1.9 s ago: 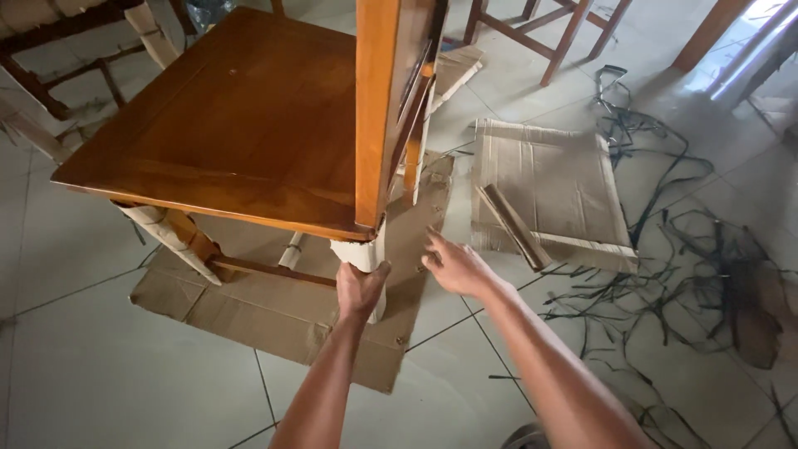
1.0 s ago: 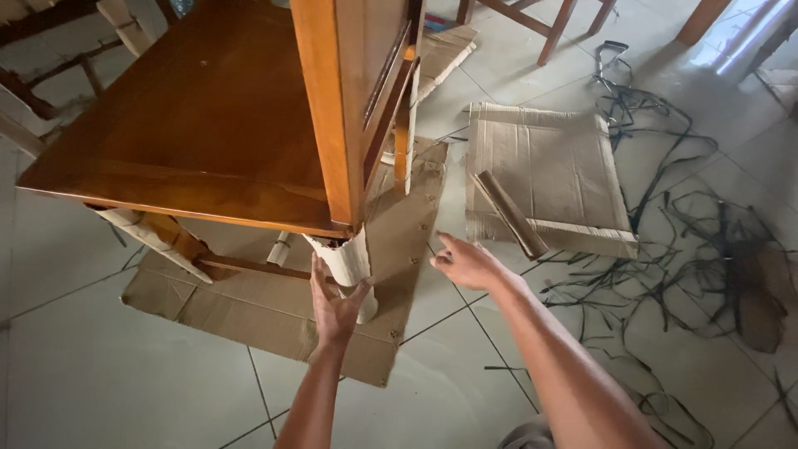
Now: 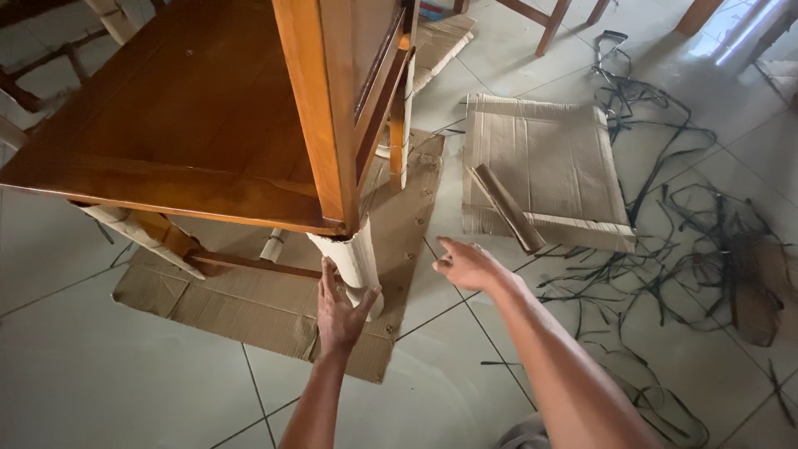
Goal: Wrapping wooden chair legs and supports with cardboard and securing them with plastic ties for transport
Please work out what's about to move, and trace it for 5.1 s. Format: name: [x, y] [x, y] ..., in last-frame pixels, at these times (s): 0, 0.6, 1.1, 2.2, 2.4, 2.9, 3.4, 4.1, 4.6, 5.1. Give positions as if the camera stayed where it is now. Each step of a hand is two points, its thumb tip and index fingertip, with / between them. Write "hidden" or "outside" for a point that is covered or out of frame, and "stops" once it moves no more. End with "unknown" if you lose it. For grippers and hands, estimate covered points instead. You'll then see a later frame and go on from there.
pale cardboard leg wrap: [355, 266] [360, 261] [360, 261] [360, 261] [360, 261] [360, 261] [360, 261] [360, 261] [357, 254] [358, 245]
black plastic tie: hidden hidden [577, 333] [531, 320] [476, 325] [444, 275] [416, 280] [411, 290] [421, 260] [406, 248]
left hand: [380, 287]/[324, 261] [385, 315]/[385, 332] [457, 336]/[455, 338] [437, 340]/[444, 329] [443, 331]/[465, 301] [417, 292]/[426, 299] [402, 297]/[414, 301] [409, 302]/[415, 307] [381, 279]/[334, 250] [381, 258]/[353, 237]
right hand: [437, 261]/[439, 245] [504, 267]/[503, 254] [539, 396]/[547, 384] [521, 351]/[506, 344] [495, 334]/[482, 337] [441, 255]/[446, 254] [412, 271]/[414, 272] [403, 284]/[401, 292] [425, 238]/[423, 245] [399, 245]/[403, 261]

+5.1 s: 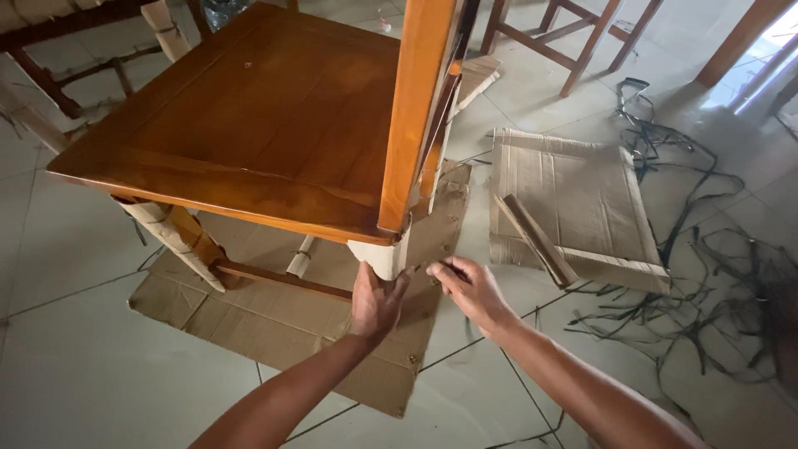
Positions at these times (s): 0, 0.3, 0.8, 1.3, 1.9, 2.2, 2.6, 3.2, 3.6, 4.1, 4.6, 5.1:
black plastic tie: [433, 271] [444, 248] [408, 265] [393, 277] [362, 270] [358, 268] [366, 294] [379, 285] [386, 288] [382, 294] [377, 287] [379, 284]
left hand: [408, 279]/[380, 257] [407, 280]/[401, 266] [403, 283]/[401, 262] [359, 277]/[380, 271] [364, 249]/[368, 261] [340, 251]/[345, 265] [345, 293]/[353, 297] [377, 295]/[382, 298] [382, 297]/[385, 298] [381, 303]/[386, 306] [380, 306]/[386, 306] [387, 315]/[387, 307]
right hand: [434, 265]/[435, 282] [434, 247]/[433, 246] [383, 284]/[395, 253] [371, 282]/[386, 264] [371, 283]/[384, 260] [371, 281]/[384, 259] [376, 283]/[384, 246] [386, 290]/[397, 275] [405, 306]/[411, 309] [399, 349]/[396, 348] [384, 295]/[383, 290] [380, 295]/[389, 300]

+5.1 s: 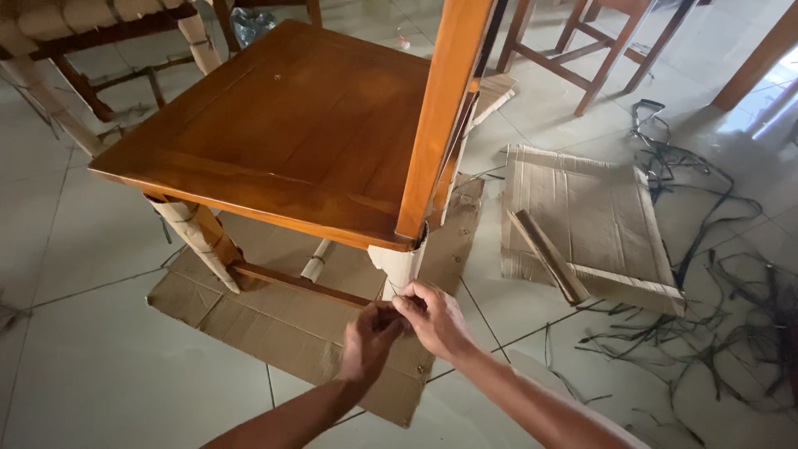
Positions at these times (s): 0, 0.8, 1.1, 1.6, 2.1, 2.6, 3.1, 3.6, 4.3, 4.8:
left hand: [402, 323]/[402, 315] [403, 312]/[407, 316] [405, 311]/[404, 319] [402, 313]/[405, 318] [399, 313]/[397, 318] [397, 311]/[397, 299] [398, 311]/[393, 301] [403, 322]/[393, 301] [385, 297]/[389, 301] [373, 289]/[378, 292]
right hand: [396, 302]/[404, 308] [423, 332]/[431, 332] [421, 335]/[424, 335] [415, 321]/[415, 312] [415, 321]/[409, 313] [412, 310]/[418, 313] [409, 302]/[414, 302] [413, 309]/[418, 313] [420, 300]/[427, 302] [423, 288]/[426, 287]

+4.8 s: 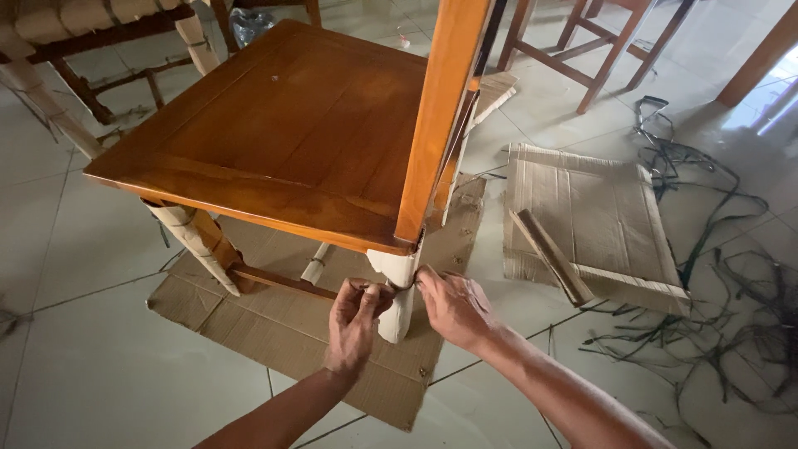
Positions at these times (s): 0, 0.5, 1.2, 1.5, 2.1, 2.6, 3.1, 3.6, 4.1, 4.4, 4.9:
left hand: [373, 289]/[378, 291] [400, 316]/[403, 314] [395, 324]/[400, 317] [396, 318]/[401, 314] [400, 297]/[400, 298] [401, 296]/[409, 294] [407, 294]/[398, 297] [404, 296]/[397, 298] [403, 294]/[397, 297] [405, 296]/[401, 294] [403, 304]/[402, 297]
right hand: [423, 287]/[427, 286] [431, 300]/[417, 270] [431, 295]/[417, 269] [420, 290]/[415, 292] [407, 301]/[409, 304] [414, 299]/[411, 298] [414, 301]/[419, 302] [413, 296]/[414, 297] [411, 300]/[413, 299] [413, 307]/[411, 304] [411, 307]/[409, 304]

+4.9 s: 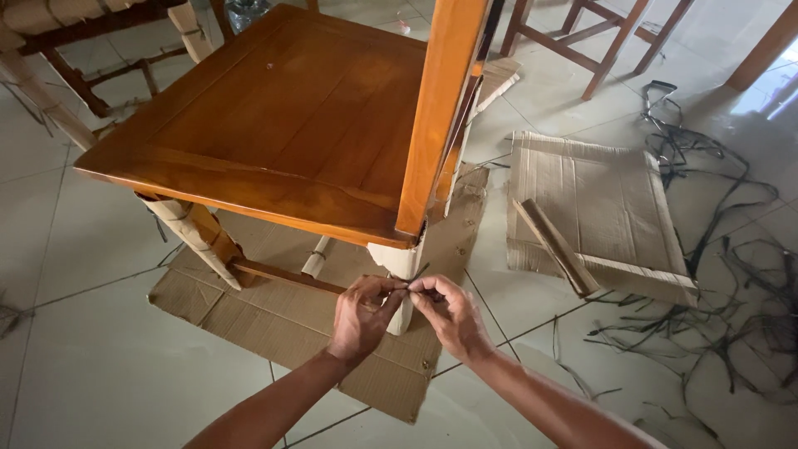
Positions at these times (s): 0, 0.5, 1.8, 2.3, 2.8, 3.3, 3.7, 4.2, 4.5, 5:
black plastic tie: [560, 359] [560, 359] [560, 359] [560, 359] [560, 359] [649, 331] [619, 329] [559, 350] [497, 366] [454, 366]
left hand: [404, 294]/[403, 288] [395, 287]/[393, 285] [403, 318]/[403, 318] [426, 444]/[424, 439] [430, 446]/[429, 438] [441, 439]/[439, 435] [435, 434]/[432, 431] [455, 393]/[470, 368] [455, 381]/[452, 381] [426, 358]/[415, 355]
right hand: [412, 298]/[410, 294] [428, 290]/[430, 290] [450, 341]/[458, 342] [566, 387]/[572, 391] [574, 429]/[574, 430] [562, 385]/[562, 383] [579, 385]/[573, 382] [502, 372]/[498, 371] [472, 379]/[469, 379] [470, 369]/[474, 367]

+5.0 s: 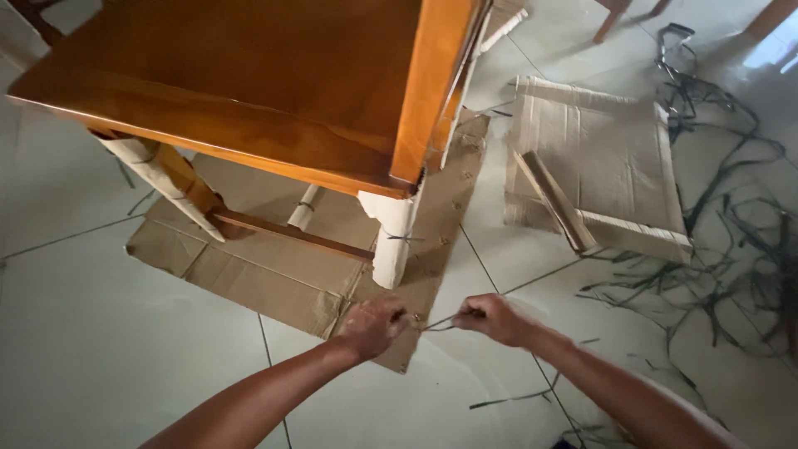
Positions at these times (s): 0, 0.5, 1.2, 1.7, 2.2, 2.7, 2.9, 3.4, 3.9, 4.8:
black plastic tie: [438, 324] [431, 235] [415, 242] [393, 284] [385, 280] [379, 273] stops
left hand: [411, 314]/[401, 311] [366, 244]/[358, 229] [369, 254]/[362, 254] [382, 293]/[379, 292] [395, 288]/[398, 285] [389, 297]/[388, 288] [387, 294]/[384, 288] [380, 282]/[376, 284] [380, 272]/[385, 273] [380, 285]/[381, 281]
right hand: [456, 325]/[460, 324] [447, 236]/[448, 235] [424, 252]/[428, 254] [417, 294]/[417, 296] [396, 309]/[404, 312] [386, 282]/[388, 278] [384, 282]/[386, 281] [393, 286]/[392, 288] [388, 282]/[394, 286] [396, 284]/[395, 286]

